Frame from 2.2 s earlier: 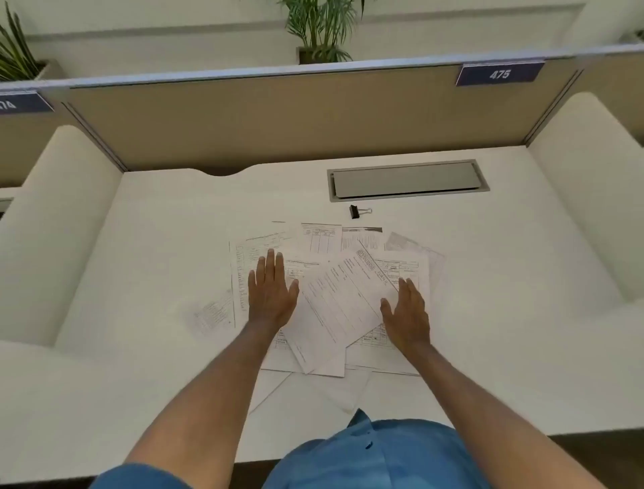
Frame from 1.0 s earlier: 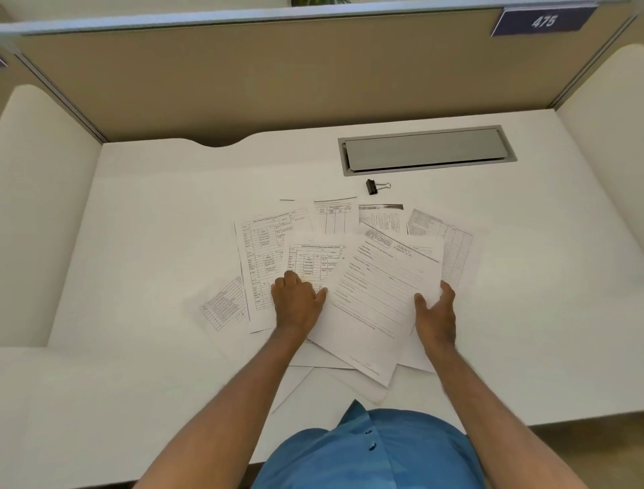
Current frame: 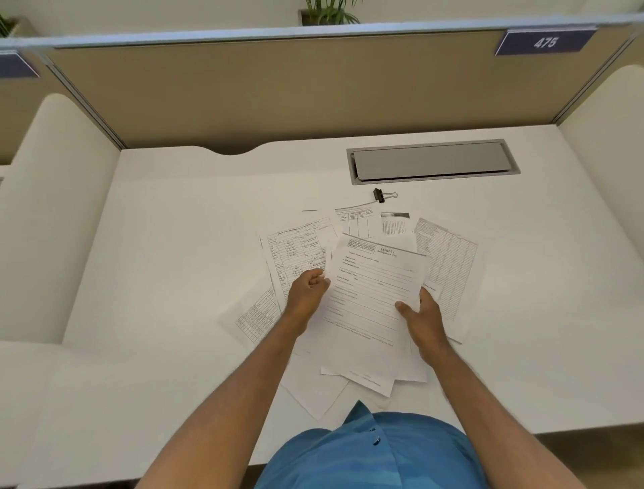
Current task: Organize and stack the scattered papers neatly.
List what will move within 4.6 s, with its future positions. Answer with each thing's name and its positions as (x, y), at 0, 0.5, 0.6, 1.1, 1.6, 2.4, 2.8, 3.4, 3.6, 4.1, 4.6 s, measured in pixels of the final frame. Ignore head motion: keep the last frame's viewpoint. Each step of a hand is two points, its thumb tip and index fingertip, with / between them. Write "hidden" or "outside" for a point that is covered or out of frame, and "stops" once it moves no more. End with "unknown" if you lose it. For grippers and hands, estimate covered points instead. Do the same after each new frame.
stack of white printed papers: (367, 308) (387, 274) (396, 260) (405, 224) (381, 290) (384, 283) (381, 289) (388, 283) (378, 305) (377, 305) (366, 311)
left hand: (326, 280)/(321, 272) (314, 274)/(299, 267) (313, 272)/(296, 267) (315, 259)/(322, 268) (330, 263)/(331, 270) (315, 262)/(326, 258) (311, 262)/(309, 255) (316, 253)/(310, 239) (314, 272)/(307, 250) (321, 280)/(315, 269) (333, 283)/(326, 279)
right hand: (399, 304)/(404, 285) (432, 272)/(431, 265) (442, 263)/(440, 255) (451, 233)/(457, 217) (425, 279)/(425, 263) (427, 276)/(429, 260) (425, 285)/(427, 268) (431, 286)/(430, 266) (423, 304)/(422, 287) (415, 303)/(417, 284) (394, 310)/(397, 290)

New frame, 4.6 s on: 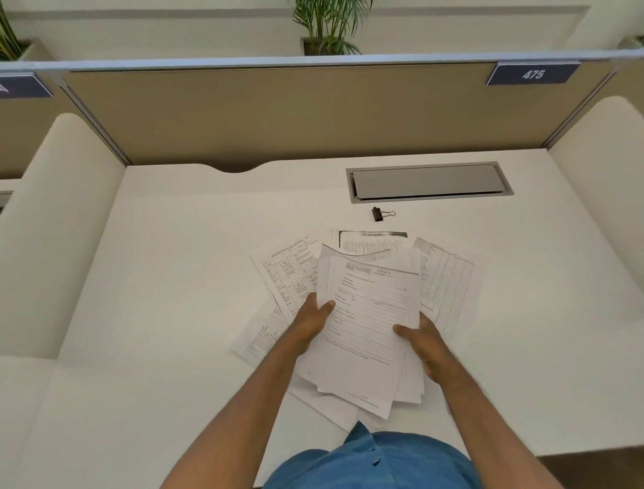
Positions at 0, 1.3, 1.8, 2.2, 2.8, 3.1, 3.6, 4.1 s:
stack of white printed papers: (365, 328) (378, 289) (380, 282) (385, 267) (349, 297) (345, 296) (347, 292) (360, 254)
left hand: (333, 300)/(326, 295) (355, 284)/(357, 271) (351, 282)/(351, 265) (305, 308)/(275, 299) (312, 289)/(299, 288) (319, 291)/(309, 287) (313, 288)/(305, 282) (320, 257)/(325, 250)
right hand: (393, 327)/(395, 308) (400, 293)/(414, 275) (398, 291)/(409, 270) (412, 290)/(414, 277) (376, 298)/(383, 287) (362, 300)/(378, 285) (359, 292)/(381, 279) (380, 268)/(389, 252)

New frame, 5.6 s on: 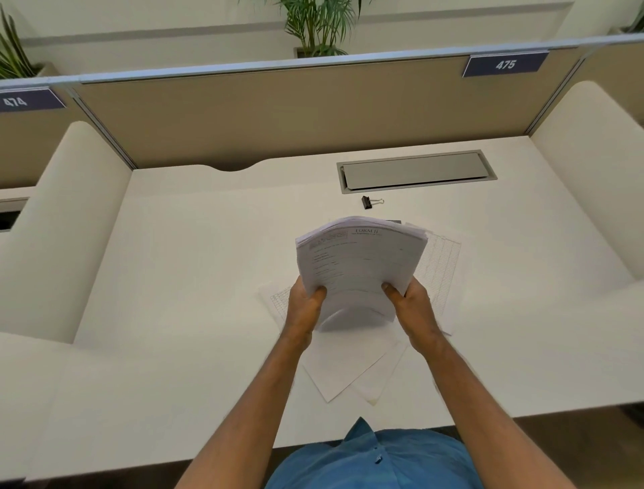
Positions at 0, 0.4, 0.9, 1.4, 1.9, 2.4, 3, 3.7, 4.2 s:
stack of white printed papers: (357, 270) (352, 314) (352, 327) (350, 321) (340, 312) (361, 301) (351, 293) (356, 238) (366, 258)
left hand: (327, 288)/(329, 272) (315, 314)/(313, 309) (311, 326)/(314, 322) (303, 314)/(302, 309) (296, 305)/(301, 299) (323, 289)/(326, 280) (325, 271)/(335, 273) (315, 247)/(320, 234) (327, 266)/(329, 248)
right hand: (386, 284)/(388, 268) (384, 315)/(385, 303) (391, 343)/(401, 323) (415, 315)/(411, 304) (443, 245)/(439, 246) (400, 279)/(395, 278) (382, 275)/(382, 271) (383, 248)/(389, 235) (386, 271)/(396, 256)

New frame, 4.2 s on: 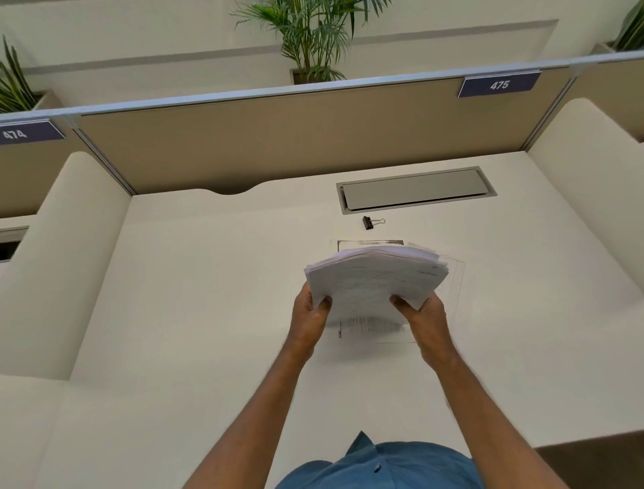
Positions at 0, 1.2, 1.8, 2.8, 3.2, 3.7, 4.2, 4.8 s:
stack of white printed papers: (370, 284) (376, 293) (379, 293) (373, 295) (367, 265) (369, 222) (367, 256) (367, 260)
left hand: (331, 294)/(332, 276) (338, 287)/(338, 282) (346, 278)/(344, 273) (342, 280)/(342, 271) (331, 262)/(320, 257) (327, 222)/(329, 215) (340, 241)/(333, 235) (333, 221)/(342, 244)
right hand: (392, 297)/(401, 281) (428, 305)/(452, 298) (432, 301)/(444, 283) (397, 289)/(397, 281) (395, 263)/(390, 250) (406, 242)/(409, 227) (406, 236)/(410, 229) (410, 227)/(424, 219)

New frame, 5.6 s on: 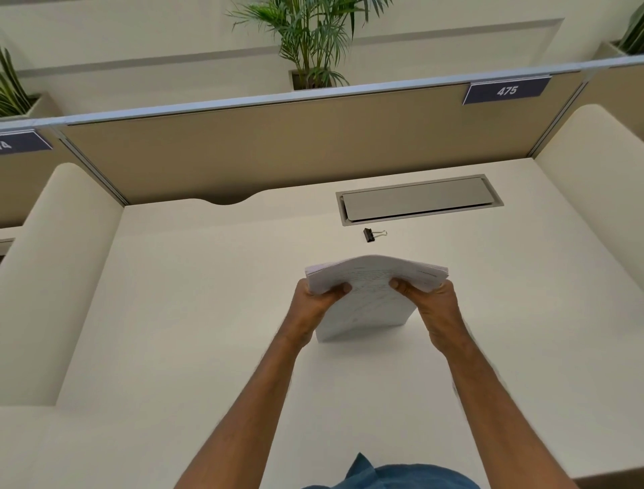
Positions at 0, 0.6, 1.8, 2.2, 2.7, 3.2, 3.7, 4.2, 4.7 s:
stack of white printed papers: (370, 292) (345, 264) (367, 296) (375, 253) (355, 246) (350, 244) (362, 279) (364, 280) (361, 317)
left hand: (349, 286)/(347, 273) (313, 272)/(312, 258) (317, 303)/(318, 293) (303, 279)/(303, 271) (318, 245)/(318, 234) (309, 250)/(312, 237) (325, 277)/(329, 269) (326, 276)/(332, 269) (315, 293)/(320, 300)
right hand: (393, 283)/(398, 271) (403, 299)/(398, 287) (416, 301)/(415, 294) (421, 285)/(422, 271) (382, 299)/(383, 284) (407, 292)/(413, 288) (393, 285)/(397, 268) (391, 289)/(393, 275) (397, 303)/(398, 289)

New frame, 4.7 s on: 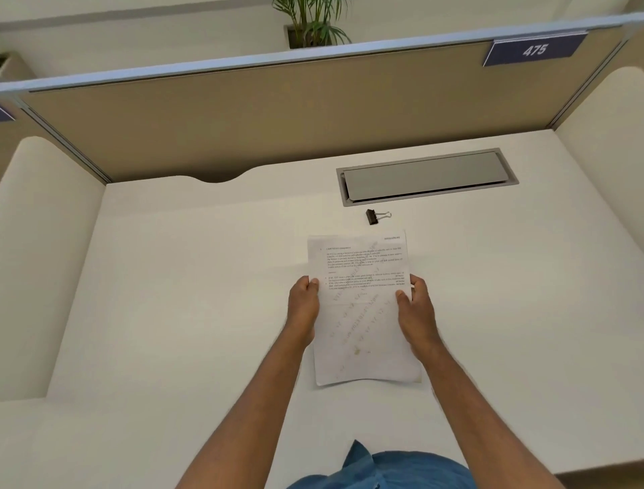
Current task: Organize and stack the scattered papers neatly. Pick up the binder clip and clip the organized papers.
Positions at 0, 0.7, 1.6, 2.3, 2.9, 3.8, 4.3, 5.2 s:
stack of white printed papers: (362, 307) (360, 321) (364, 326) stops
black binder clip: (375, 217) (375, 217) (375, 217) (372, 217) (372, 238) (373, 284) (359, 286) (359, 284)
left hand: (314, 282)/(319, 290) (316, 292)/(310, 301) (344, 257)/(326, 242) (346, 246)/(329, 227) (363, 253)/(363, 246) (357, 302)/(359, 299) (356, 285)/(358, 271) (358, 290)/(355, 283)
right hand: (402, 293)/(402, 278) (400, 304)/(403, 286) (388, 249)/(391, 237) (371, 222)/(372, 206) (378, 230)/(374, 230) (379, 276)/(370, 274) (362, 279)/(355, 281) (374, 268)/(368, 270)

